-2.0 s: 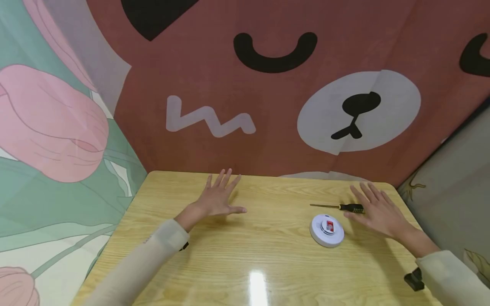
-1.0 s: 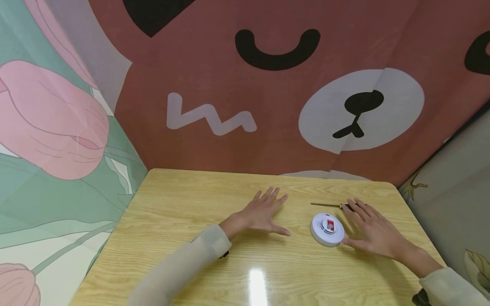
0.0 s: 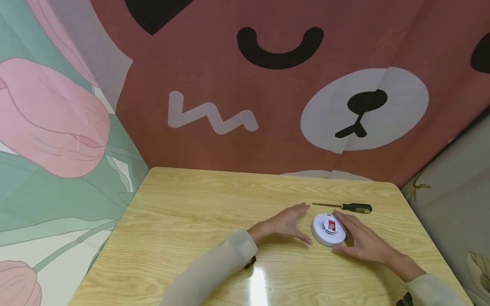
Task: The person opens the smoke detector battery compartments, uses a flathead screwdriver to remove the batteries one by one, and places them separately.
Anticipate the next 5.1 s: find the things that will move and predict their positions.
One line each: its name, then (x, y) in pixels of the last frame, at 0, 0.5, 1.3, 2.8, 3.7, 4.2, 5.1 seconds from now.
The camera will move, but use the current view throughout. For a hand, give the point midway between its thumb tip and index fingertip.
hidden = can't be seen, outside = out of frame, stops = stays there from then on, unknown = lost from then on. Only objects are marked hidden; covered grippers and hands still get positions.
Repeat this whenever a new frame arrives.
round white smoke detector: (328, 229) (329, 229) (326, 227) (278, 208) (272, 209) stops
left hand: (314, 224) (323, 228) (324, 228) (277, 209) (271, 211) (271, 208) (268, 199)
right hand: (336, 231) (333, 230) (329, 229) (281, 211) (275, 209) (276, 208) (280, 202)

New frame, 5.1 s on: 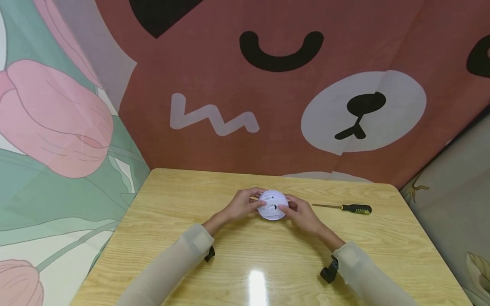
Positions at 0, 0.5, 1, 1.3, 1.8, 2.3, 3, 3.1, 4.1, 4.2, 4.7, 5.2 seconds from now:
left hand: (269, 199) (266, 199) (265, 202) (264, 205) (262, 212) (262, 201) (268, 195) stops

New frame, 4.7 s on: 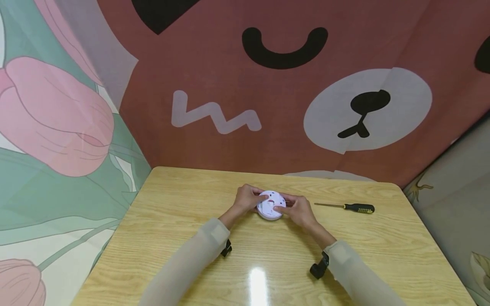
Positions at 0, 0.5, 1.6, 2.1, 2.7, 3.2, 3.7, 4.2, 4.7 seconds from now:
left hand: (269, 196) (269, 196) (269, 196) (267, 199) (266, 205) stops

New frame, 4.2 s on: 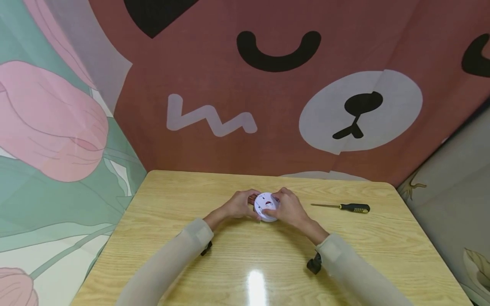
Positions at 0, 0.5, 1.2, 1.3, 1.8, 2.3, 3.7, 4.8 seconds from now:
white battery cover plate: (266, 204) (267, 203) (273, 198) (277, 199) (292, 199) (312, 205) (344, 224) (355, 231)
right hand: (268, 205) (269, 205) (276, 201) (279, 201) (295, 201) (315, 207) (345, 226) (353, 220)

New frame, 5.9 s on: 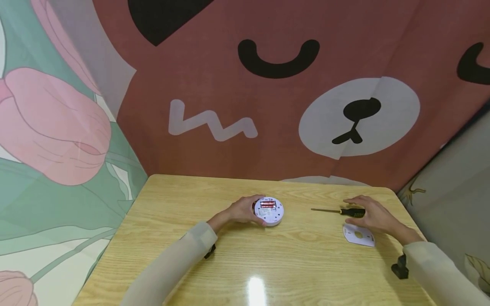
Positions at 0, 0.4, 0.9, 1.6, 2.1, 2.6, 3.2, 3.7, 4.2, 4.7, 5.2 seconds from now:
black-handled flathead screwdriver: (341, 212) (341, 212) (339, 212) (340, 210) (341, 205) (339, 201) (335, 196) (331, 192) (324, 192) (315, 192) (308, 195)
right hand: (347, 212) (345, 213) (344, 213) (346, 212) (348, 207) (345, 203) (341, 198) (336, 194) (326, 193) (317, 193) (310, 197)

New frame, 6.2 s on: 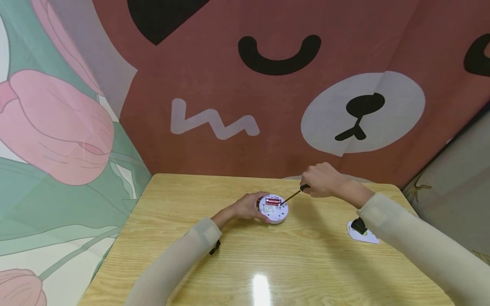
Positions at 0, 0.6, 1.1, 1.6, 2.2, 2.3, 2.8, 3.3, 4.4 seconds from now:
black-handled flathead screwdriver: (299, 190) (294, 191) (292, 191) (294, 190) (305, 194) (307, 195) (309, 203) stops
right hand: (309, 192) (306, 184) (303, 182) (306, 183) (312, 197) (312, 198) (314, 205) stops

